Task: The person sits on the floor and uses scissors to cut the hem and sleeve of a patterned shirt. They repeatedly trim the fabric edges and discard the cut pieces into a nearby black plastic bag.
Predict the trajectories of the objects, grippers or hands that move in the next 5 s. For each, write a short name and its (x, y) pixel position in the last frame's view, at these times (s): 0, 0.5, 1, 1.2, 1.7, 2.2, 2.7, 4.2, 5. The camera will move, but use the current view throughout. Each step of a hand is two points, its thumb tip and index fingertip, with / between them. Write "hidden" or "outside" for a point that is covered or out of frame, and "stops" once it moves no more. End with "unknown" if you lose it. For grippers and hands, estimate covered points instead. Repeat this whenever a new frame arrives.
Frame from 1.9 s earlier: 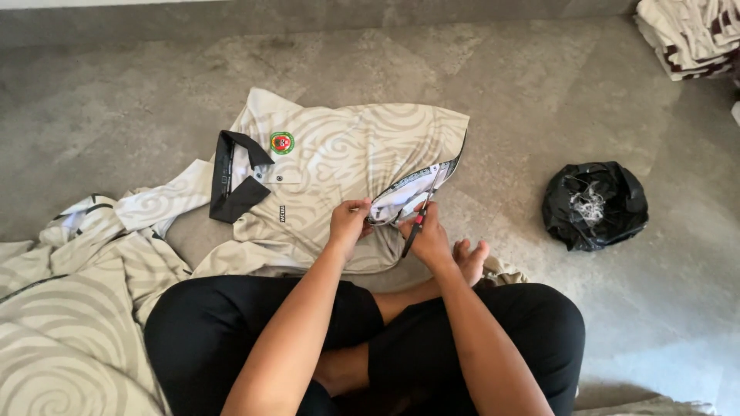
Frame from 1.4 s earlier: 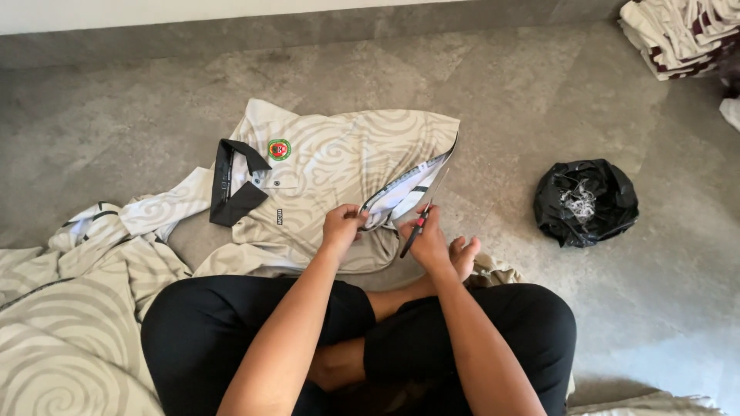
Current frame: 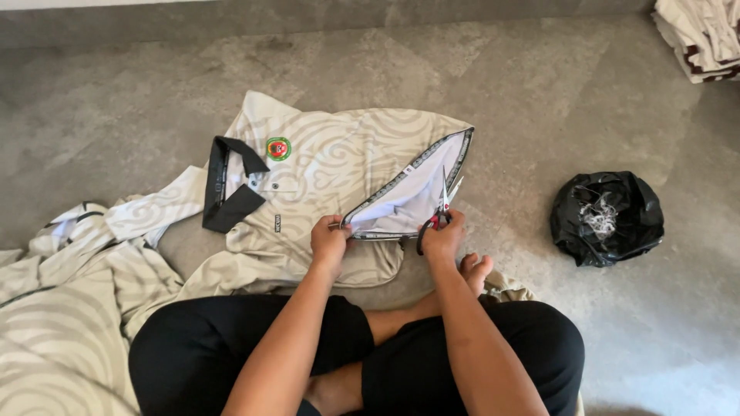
scissors with red and black handles: (443, 210) (445, 216) (429, 221) (401, 226) (406, 215) (404, 216) (412, 215) (388, 246) (461, 225)
left hand: (349, 226)/(343, 218) (343, 222)/(335, 213) (355, 222)/(345, 207) (363, 228)/(353, 208) (370, 231)/(361, 212) (370, 230)/(362, 212) (369, 228)/(360, 211) (353, 214)/(351, 213) (379, 226)/(379, 234)
right hand: (418, 227)/(446, 212) (421, 229)/(453, 217) (410, 223)/(437, 206) (381, 238)/(407, 212) (385, 231)/(411, 208) (385, 233)/(411, 209) (392, 232)/(415, 209) (381, 245)/(373, 252) (464, 218)/(441, 220)

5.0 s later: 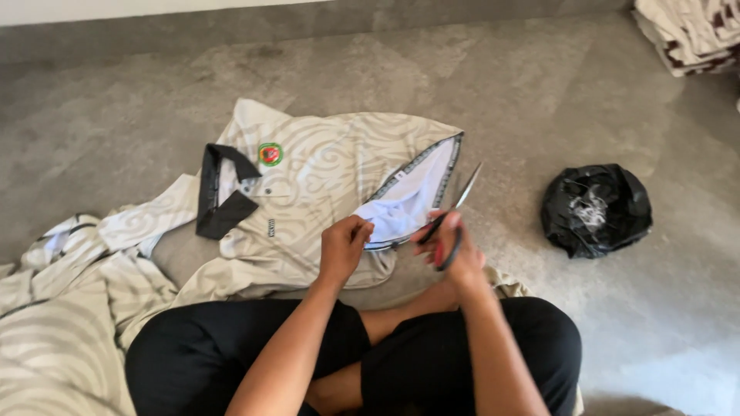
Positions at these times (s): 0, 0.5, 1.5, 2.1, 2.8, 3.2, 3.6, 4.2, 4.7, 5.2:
cream swirl-patterned polo shirt with black collar: (324, 187) (316, 181) (316, 181) (316, 181) (326, 186) (323, 186) (318, 184) (317, 178) (311, 185) (299, 185)
scissors with red and black handles: (451, 217) (566, 237) (587, 236) (534, 210) (442, 213) (445, 206) (467, 197) (460, 170) (435, 185) (388, 198)
left hand: (371, 223)/(371, 231) (480, 220)/(478, 214) (580, 209)/(582, 211) (371, 212)/(361, 190) (349, 227)/(343, 219) (313, 249)/(301, 227) (305, 238)/(290, 216) (338, 251)/(343, 242) (343, 238)/(334, 233) (368, 233)/(363, 205)
right hand: (453, 211)/(431, 214) (595, 234)/(558, 221) (603, 242)/(576, 223) (504, 202)/(521, 205) (427, 217)/(448, 208) (425, 215)/(452, 203) (449, 205)/(475, 195) (448, 182)/(467, 170) (426, 192)/(438, 180) (375, 211)/(389, 190)

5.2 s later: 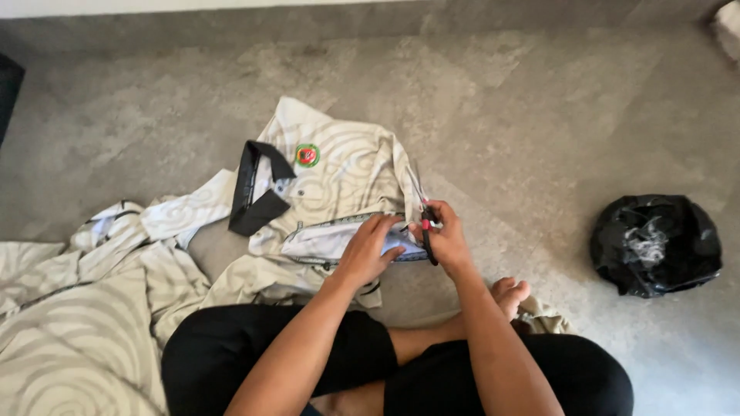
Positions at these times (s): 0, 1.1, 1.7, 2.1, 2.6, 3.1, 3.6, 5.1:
left hand: (401, 249)/(399, 221) (391, 228)/(386, 218) (389, 225)/(387, 224) (388, 231)/(385, 229) stops

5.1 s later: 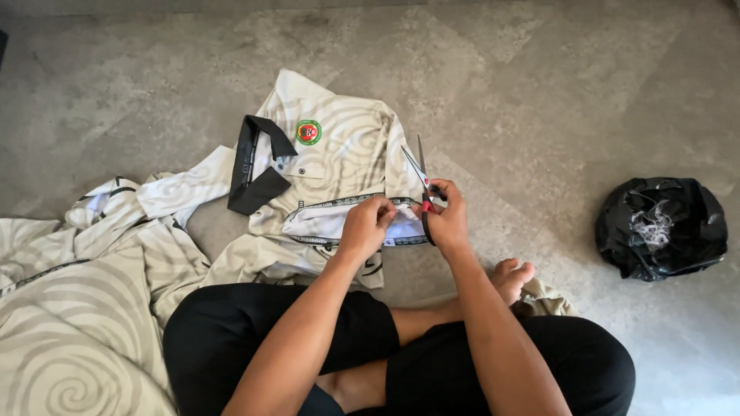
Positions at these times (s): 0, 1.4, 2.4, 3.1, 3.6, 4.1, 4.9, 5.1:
scissors with red and black handles: (427, 192) (401, 245) (410, 238) (417, 227) (429, 218) (426, 223) (421, 222) (418, 230)
left hand: (395, 214)/(393, 211) (376, 194)/(378, 196) stops
right hand: (414, 205)/(433, 181) (400, 245)/(390, 261) (403, 239)/(399, 250) (411, 230)/(404, 240) (421, 222)/(415, 227) (416, 224)/(414, 232) (412, 226)/(409, 232) (412, 230)/(410, 235)

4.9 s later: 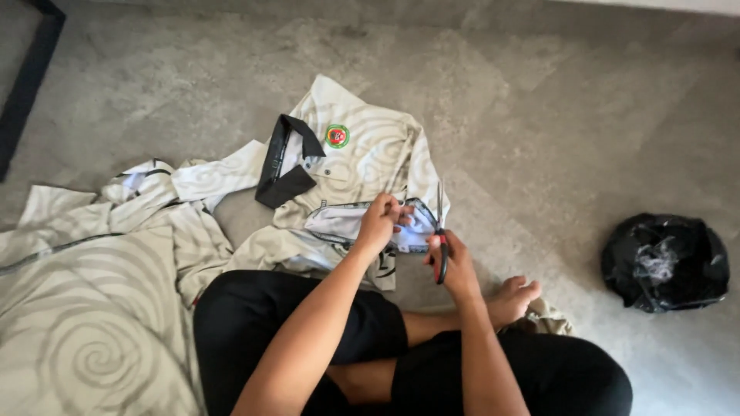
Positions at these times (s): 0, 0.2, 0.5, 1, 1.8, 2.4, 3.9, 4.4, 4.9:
scissors with red and black handles: (441, 235) (436, 242) (442, 235) (436, 243) (462, 230) (457, 229) (455, 227) (453, 228) (445, 233)
left hand: (399, 207)/(402, 209) (398, 206)/(401, 209) (400, 206)/(403, 209) (404, 209)/(404, 213) (407, 215)/(406, 214) (415, 217)/(416, 215) (429, 240)/(430, 231) (423, 232)/(424, 228) (426, 227)/(427, 227)
right hand: (432, 237)/(427, 242) (430, 241)/(428, 245) (431, 237)/(427, 243) (425, 245)/(426, 245) (442, 239)/(451, 239) (432, 238)/(444, 232) (430, 236)/(442, 227) stops

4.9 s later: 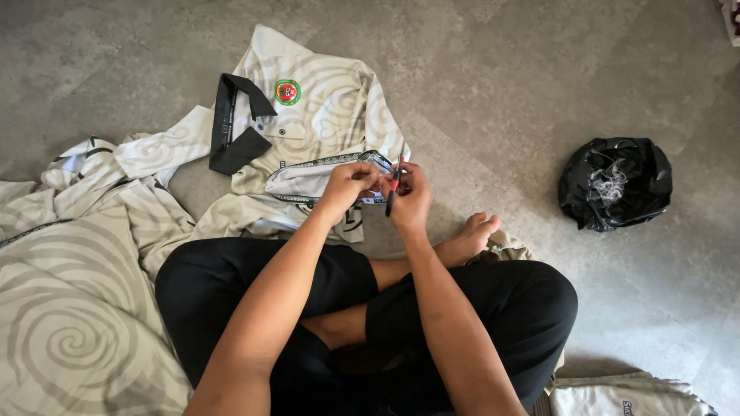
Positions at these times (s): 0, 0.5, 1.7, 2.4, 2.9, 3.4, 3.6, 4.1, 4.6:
scissors with red and black handles: (397, 177) (515, 130) (442, 152) (397, 170) (416, 162) (433, 162) (460, 155) (476, 152) (483, 158)
left hand: (380, 174)/(381, 174) (389, 196)/(389, 187) (358, 167)/(351, 145) (371, 173)/(369, 169) (374, 176)/(374, 172) (375, 191)/(368, 180) (366, 192)/(362, 175) (348, 180)/(344, 163) (333, 169)/(332, 169)
right hand: (381, 183)/(393, 169) (507, 145)/(516, 137) (434, 169)/(437, 143) (379, 187)/(393, 164) (403, 174)/(410, 155) (414, 168)/(432, 149) (441, 159)/(460, 146) (454, 161)/(473, 156) (463, 169)/(475, 163)

